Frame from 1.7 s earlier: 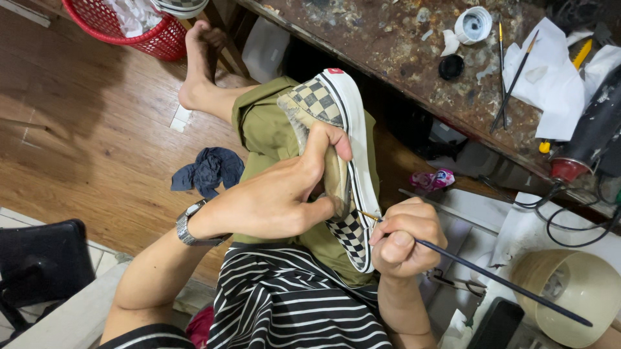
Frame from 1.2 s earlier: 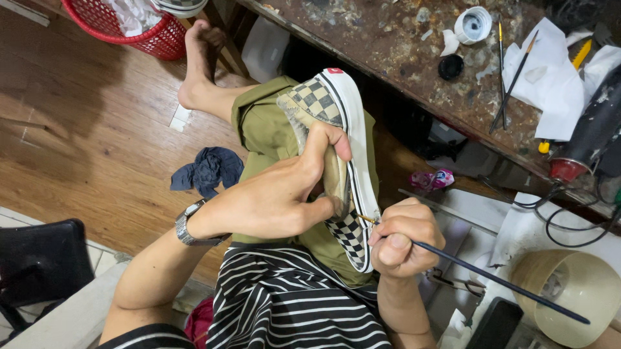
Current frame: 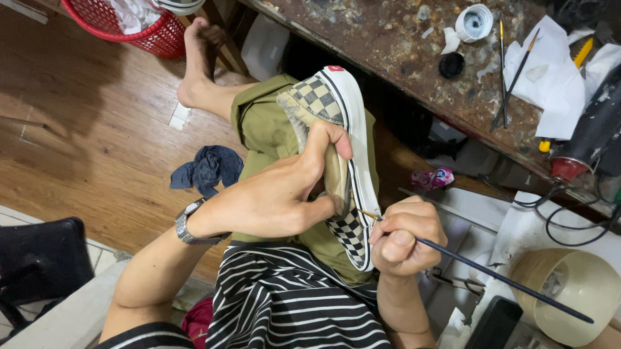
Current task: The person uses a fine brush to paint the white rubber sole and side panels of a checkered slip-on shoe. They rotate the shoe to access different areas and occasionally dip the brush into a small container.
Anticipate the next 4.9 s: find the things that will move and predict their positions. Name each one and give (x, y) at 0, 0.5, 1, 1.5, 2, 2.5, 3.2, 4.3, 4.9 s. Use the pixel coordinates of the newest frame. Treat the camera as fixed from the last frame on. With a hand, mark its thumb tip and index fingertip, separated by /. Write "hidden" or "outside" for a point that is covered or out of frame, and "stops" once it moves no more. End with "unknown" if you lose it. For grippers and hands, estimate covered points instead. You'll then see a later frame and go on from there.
checkered slip-on shoe: (347, 170) (347, 170) (346, 171) (347, 171) (338, 179) (318, 181) (323, 189) (331, 179) (293, 168)
long dark-handled fine paintbrush: (475, 266) (478, 260) (478, 258) (477, 259) (542, 277) (532, 135) (544, 114) (547, 12) outside
left hand: (331, 203)/(345, 161) (331, 203)/(345, 161) (331, 204)/(344, 161) (330, 203)/(343, 160) (329, 181)/(313, 140) (320, 218)/(293, 212) (331, 223)/(315, 213) (338, 207)/(300, 180) (330, 256)/(280, 207)
right hand: (405, 226)/(388, 224) (408, 225)/(390, 227) (409, 228)/(388, 227) (404, 233)/(389, 230) (504, 260)/(482, 249) (503, 131)/(483, 131) (515, 112)/(488, 114) (532, 13)/(491, 14) outside

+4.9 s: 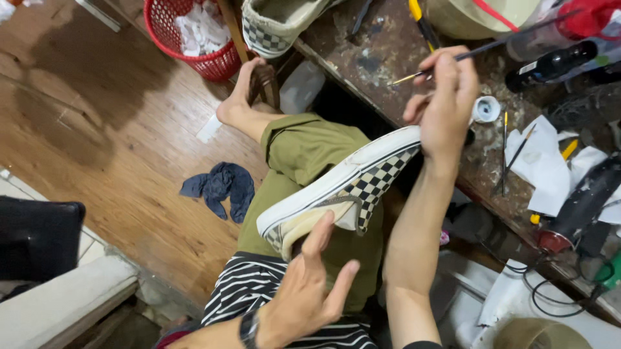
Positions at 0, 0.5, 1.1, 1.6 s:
checkered slip-on shoe: (340, 189) (356, 204) (361, 201) (357, 195)
long dark-handled fine paintbrush: (485, 47) (486, 56) (481, 55) (527, 127)
left hand: (354, 268)/(324, 217) (345, 215)/(346, 185) (352, 224)/(345, 184) (350, 212)/(349, 173)
right hand: (445, 59)/(426, 67) (449, 61)/(430, 72) (445, 62)/(424, 69) (520, 120)/(502, 111)

